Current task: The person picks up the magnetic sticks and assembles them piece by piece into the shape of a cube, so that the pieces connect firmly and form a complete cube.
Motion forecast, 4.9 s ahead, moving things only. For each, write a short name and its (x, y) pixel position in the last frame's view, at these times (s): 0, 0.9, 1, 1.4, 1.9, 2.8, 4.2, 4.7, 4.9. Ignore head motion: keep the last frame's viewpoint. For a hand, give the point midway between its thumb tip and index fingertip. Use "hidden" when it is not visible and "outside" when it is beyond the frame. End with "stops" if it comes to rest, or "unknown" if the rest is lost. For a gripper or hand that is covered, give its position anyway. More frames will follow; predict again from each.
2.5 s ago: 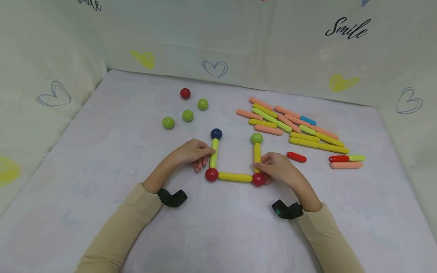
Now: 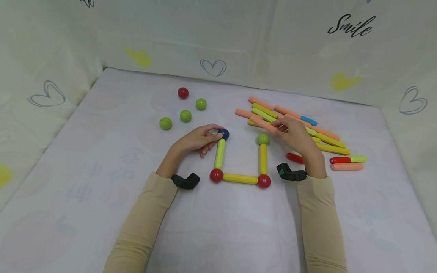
peach magnetic stick: (264, 125) (244, 132) (244, 133) (245, 136) (243, 137) stops
short red magnetic stick: (295, 159) (295, 159) (295, 159) (295, 159) (295, 159) (295, 159) (296, 158) (291, 155) (285, 152)
left hand: (221, 134) (218, 133) (218, 134) (218, 133) (219, 134) (218, 134) (213, 142) stops
right hand: (271, 129) (249, 134) (250, 135) (250, 136) (249, 137) (254, 138) (294, 160) (291, 160) (286, 157)

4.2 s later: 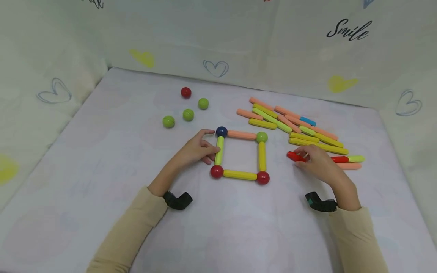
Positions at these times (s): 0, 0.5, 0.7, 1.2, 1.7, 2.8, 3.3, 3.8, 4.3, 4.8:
short red magnetic stick: (296, 157) (291, 153) (285, 150) (247, 144) (232, 141) stops
right hand: (294, 159) (291, 159) (285, 156) (247, 149) (232, 146) (244, 136) (284, 128) (302, 141) (304, 144) (303, 145)

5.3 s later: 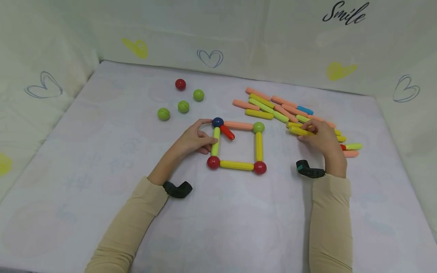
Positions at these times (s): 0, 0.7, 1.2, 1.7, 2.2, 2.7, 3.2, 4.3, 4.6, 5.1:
yellow magnetic stick: (301, 132) (292, 131) (249, 147) (245, 149) (246, 148) (248, 148) (247, 148) (244, 149) stops
right hand: (301, 132) (290, 130) (248, 149) (243, 151) (244, 147) (245, 146) (243, 149) (242, 148) (241, 150) (240, 152)

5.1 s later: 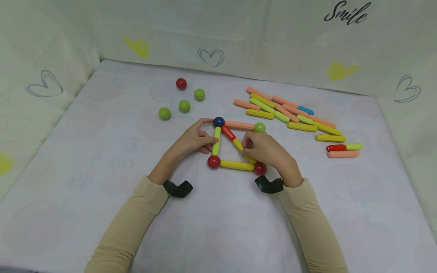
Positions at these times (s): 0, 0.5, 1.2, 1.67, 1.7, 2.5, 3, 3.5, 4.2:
yellow magnetic stick: (302, 127) (302, 127) (302, 127) (301, 127) (301, 130) (308, 124) (299, 116) (249, 122) (216, 141)
right hand: (241, 152) (241, 145) (294, 122) (303, 128) (303, 129) (306, 125) (296, 114) (246, 124) (213, 143)

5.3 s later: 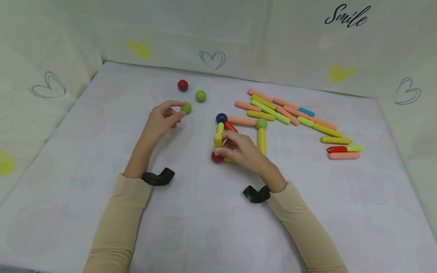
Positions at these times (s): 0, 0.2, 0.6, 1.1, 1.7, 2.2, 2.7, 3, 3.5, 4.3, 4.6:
green magnetic ball: (166, 115) (166, 115) (166, 115) (167, 115) (170, 116) (178, 107) (209, 122) (218, 132) stops
left hand: (182, 108) (170, 104) (159, 109) (161, 112) (165, 114) (176, 105) (208, 121) (217, 134) stops

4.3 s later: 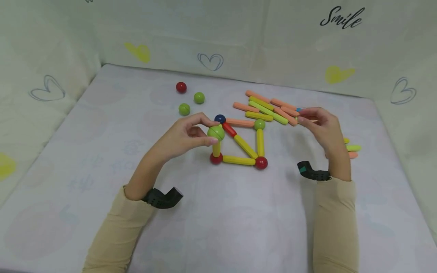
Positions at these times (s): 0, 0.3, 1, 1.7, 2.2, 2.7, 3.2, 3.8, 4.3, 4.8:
yellow magnetic stick: (346, 140) (346, 140) (331, 138) (330, 135) (333, 133) (319, 112) (261, 124) (242, 134) (247, 136) (249, 137)
left hand: (213, 136) (213, 136) (213, 134) (213, 130) (214, 130) (216, 132) (218, 134) (217, 132) (208, 118) (179, 114)
right hand: (298, 115) (334, 121) (346, 135) (342, 138) (344, 138) (333, 115) (279, 129) (260, 139) stops

